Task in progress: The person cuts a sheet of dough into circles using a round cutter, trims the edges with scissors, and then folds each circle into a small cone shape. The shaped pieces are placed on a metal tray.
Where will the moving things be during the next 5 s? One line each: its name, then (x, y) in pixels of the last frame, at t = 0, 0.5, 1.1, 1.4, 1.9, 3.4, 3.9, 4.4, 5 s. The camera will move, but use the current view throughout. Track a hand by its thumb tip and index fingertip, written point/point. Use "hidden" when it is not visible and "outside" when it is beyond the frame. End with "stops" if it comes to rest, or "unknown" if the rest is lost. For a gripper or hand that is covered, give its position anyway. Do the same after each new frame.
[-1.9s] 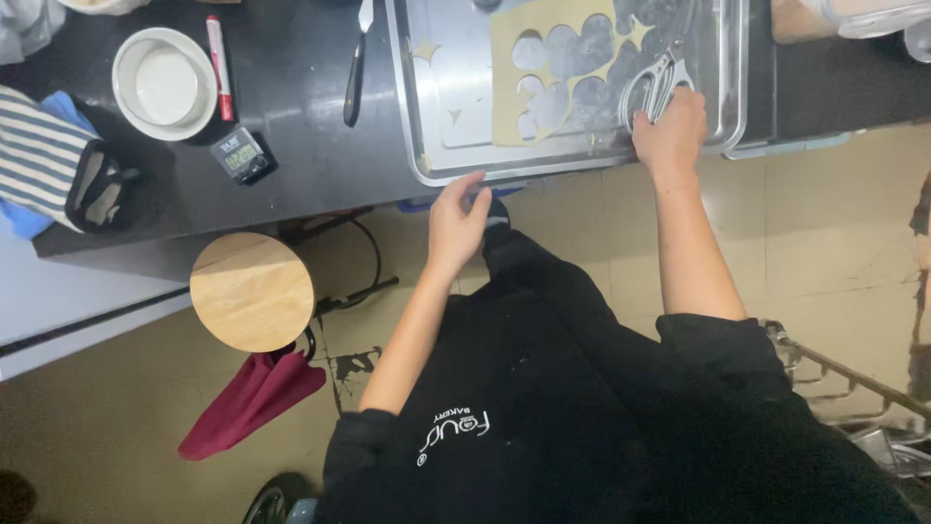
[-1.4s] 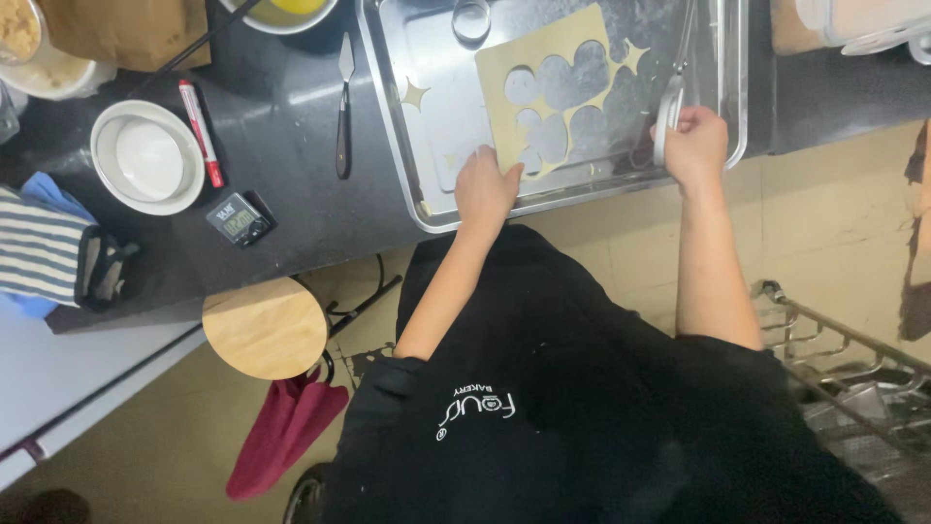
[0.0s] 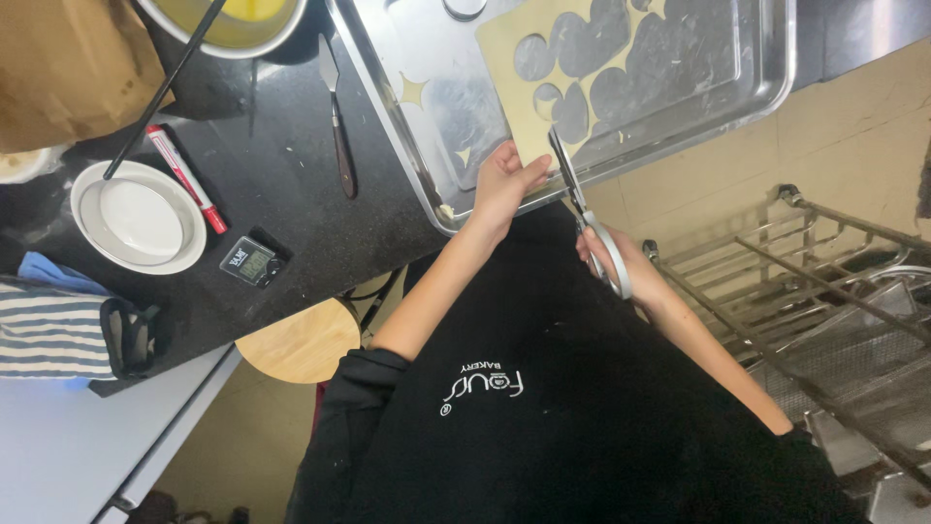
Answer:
white-handled scissors: (583, 215) (578, 206) (565, 167) (569, 169) (566, 142) (549, 125) (607, 131) (697, 149) (685, 182)
dough sheet with round cut-outs: (560, 67) (560, 66) (563, 61) (563, 58) (566, 51) (569, 56) (586, 29) (586, 29) (609, 64)
long wavy dough strip: hidden hidden hidden hidden hidden hidden (458, 114) (607, 110) (707, 23)
left hand: (544, 159)/(541, 145) (530, 126)/(532, 127) (532, 125)/(537, 131) (517, 96)/(518, 87) (513, 43)/(518, 41) (516, 33)/(521, 34) (455, 44)/(465, 48) (624, 35)/(630, 21) (560, 52)/(538, 41)
right hand: (585, 233)/(580, 250) (577, 225)/(577, 244) (568, 184)/(565, 210) (572, 186)/(569, 213) (576, 160)/(566, 193) (547, 147)/(544, 169) (609, 157)/(588, 183) (690, 170)/(655, 188) (673, 198)/(645, 213)

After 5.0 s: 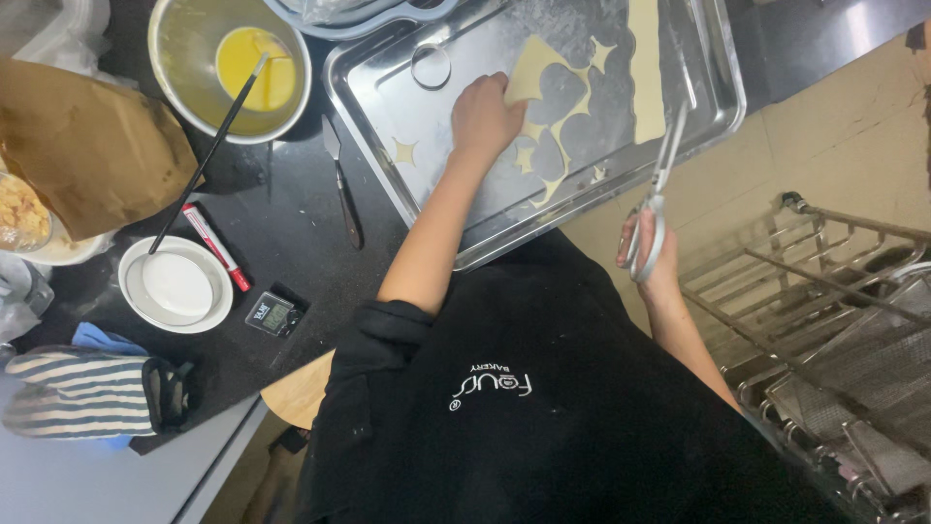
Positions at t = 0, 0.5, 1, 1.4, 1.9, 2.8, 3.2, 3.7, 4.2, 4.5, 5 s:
white-handled scissors: (656, 194) (542, 187) (526, 185) (538, 194) (533, 207) (541, 196) (533, 202) (540, 207) (539, 212) (543, 187) (505, 147)
dough sheet with round cut-outs: (553, 105) (523, 150) (521, 157) (535, 136) (536, 134) (532, 111) stops
shorter wavy dough strip: hidden hidden hidden (474, 148) (465, 136) (455, 128) (465, 128) (455, 120) (451, 114) (456, 128) (448, 181)
left hand: (523, 99)/(503, 93) (500, 151)/(504, 149) (500, 169)/(493, 151) (471, 140)/(477, 136) (474, 133)/(467, 117) (468, 132)/(448, 109) (478, 137)/(456, 111) (479, 145)/(455, 108) (481, 151)/(442, 96) (463, 143)/(457, 119) (448, 178)/(446, 157)
right hand: (647, 210)/(627, 226) (550, 198)/(544, 227) (533, 195)/(538, 223) (549, 210)/(545, 230) (535, 228)/(541, 217) (554, 222)/(554, 230) (542, 225)/(544, 230) (555, 230)/(553, 237) (552, 236)/(553, 244) (553, 218)/(567, 214) (530, 173)/(542, 143)

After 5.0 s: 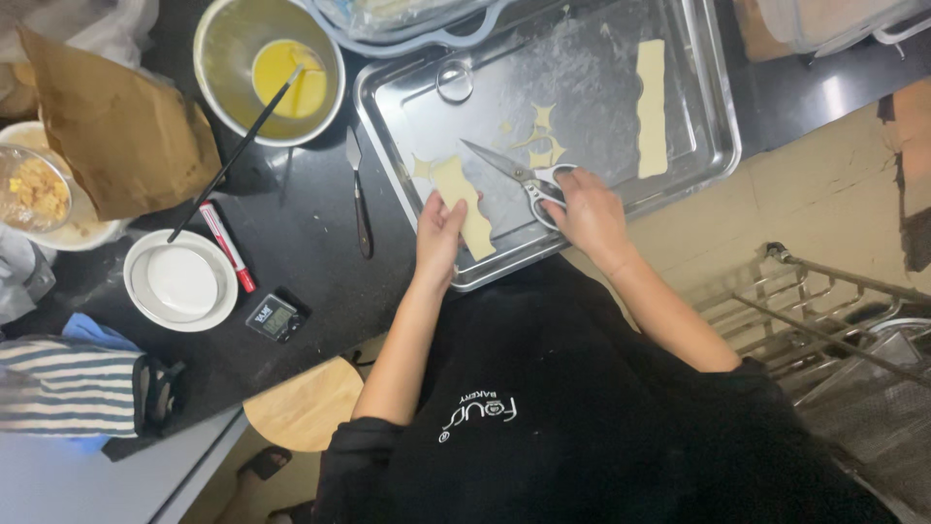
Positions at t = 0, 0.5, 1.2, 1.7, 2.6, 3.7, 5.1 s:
long wavy dough strip: (652, 109) (640, 113) (468, 137) (550, 107) (540, 118) hidden hidden
shorter wavy dough strip: (463, 207) (464, 209) (464, 137) (550, 133) (539, 138) hidden hidden
black digital timer: (275, 319) (275, 319) (275, 319) (275, 319) (275, 319) (275, 319) (323, 260)
clear zip bag of dough: (400, 15) (400, 15) (400, 15) outside outside outside (440, 55)
left hand: (463, 204)/(462, 184) (454, 202)/(460, 180) (473, 149)/(478, 140) (386, 4)/outside outside outside (330, 272)/(317, 270)
right hand: (543, 207)/(557, 179) (620, 115)/(641, 101) (477, 161)/(481, 141) (574, 105)/(554, 93) (551, 121)/(535, 108) outside (377, 256)/(353, 226)

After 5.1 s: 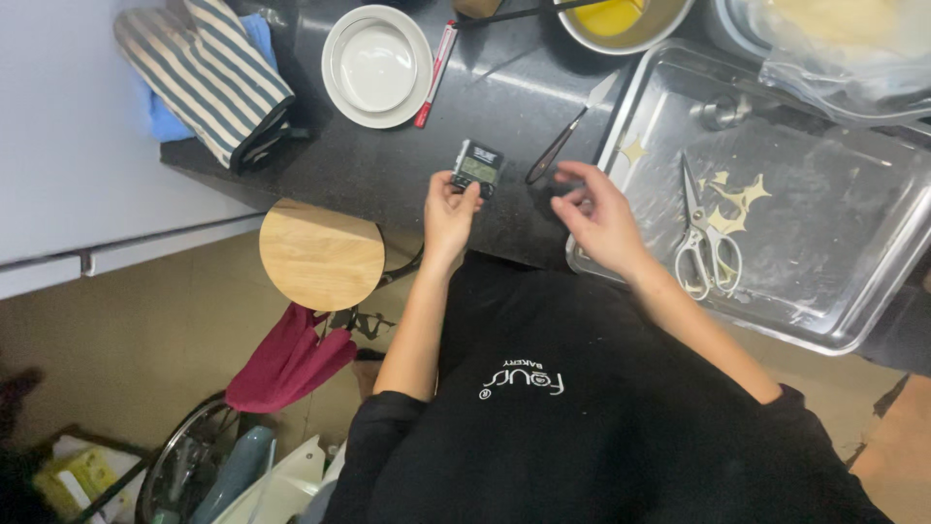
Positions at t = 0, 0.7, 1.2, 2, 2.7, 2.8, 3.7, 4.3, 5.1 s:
black digital timer: (477, 167) (620, 225) (637, 235) (626, 227) (597, 220) (559, 207) (347, 152) stops
clear zip bag of dough: (844, 47) (844, 47) (844, 47) (844, 47) (844, 47) (844, 47) (844, 47) outside outside
left hand: (476, 182)/(464, 172) (587, 244)/(595, 211) (601, 255)/(608, 220) (594, 246)/(603, 215) (569, 229)/(577, 212) (540, 216)/(544, 204) (578, 129)/(586, 104) outside outside
right hand: (555, 204)/(560, 164) (602, 254)/(644, 181) (618, 265)/(663, 196) (637, 263)/(646, 189) (612, 258)/(621, 183) (600, 252)/(610, 179) (804, 135)/(808, 125) outside outside

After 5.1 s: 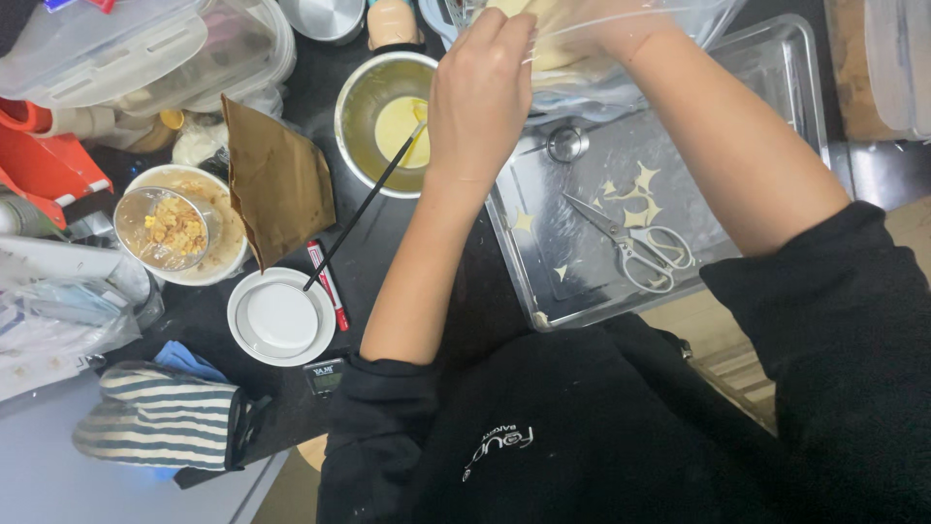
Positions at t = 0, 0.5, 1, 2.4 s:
white-handled scissors: (626, 240) (626, 240) (623, 243) (749, 194)
dough sheet with round cut-outs: (637, 199) (637, 199) (637, 199) (609, 206)
clear zip bag of dough: (589, 44) (573, 83) (561, 108) (561, 108)
left hand: (525, 49)/(531, 17) (551, 245)/(565, 209) (545, 319)/(547, 298) (610, 250)/(617, 239)
right hand: (538, 38)/(552, 30) (563, 85)/(563, 69) (643, 272)/(657, 246) (609, 259)/(608, 203)

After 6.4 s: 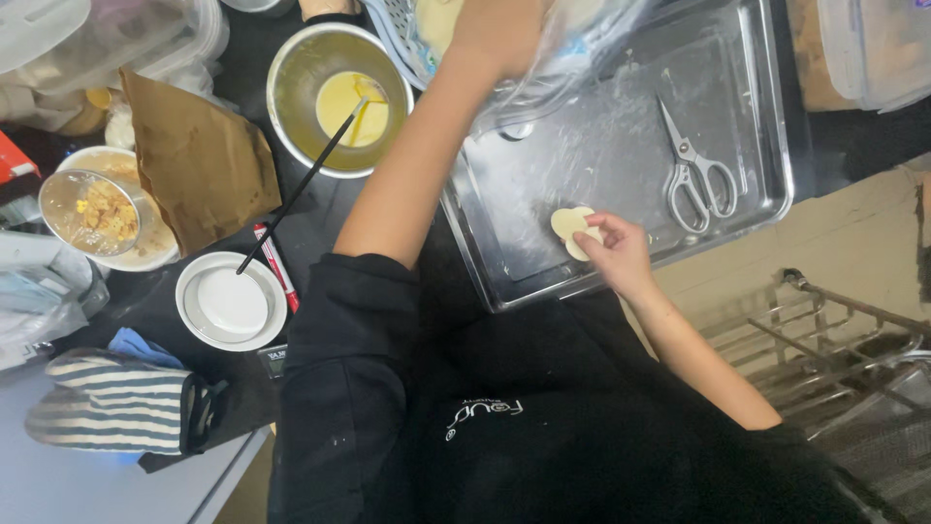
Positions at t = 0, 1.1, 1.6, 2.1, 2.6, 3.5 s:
small dough circle: (582, 243) (537, 215) stops
small dough circle: hidden (549, 227) (566, 250) (559, 161) stops
small dough circle: hidden (544, 231) (560, 255) (502, 226) (519, 270) (506, 277)
right hand: (575, 235)/(575, 226) (552, 253)/(551, 242) (570, 270)/(572, 258) (594, 195)/(597, 182) (536, 287)/(534, 272) (530, 290)/(526, 280)

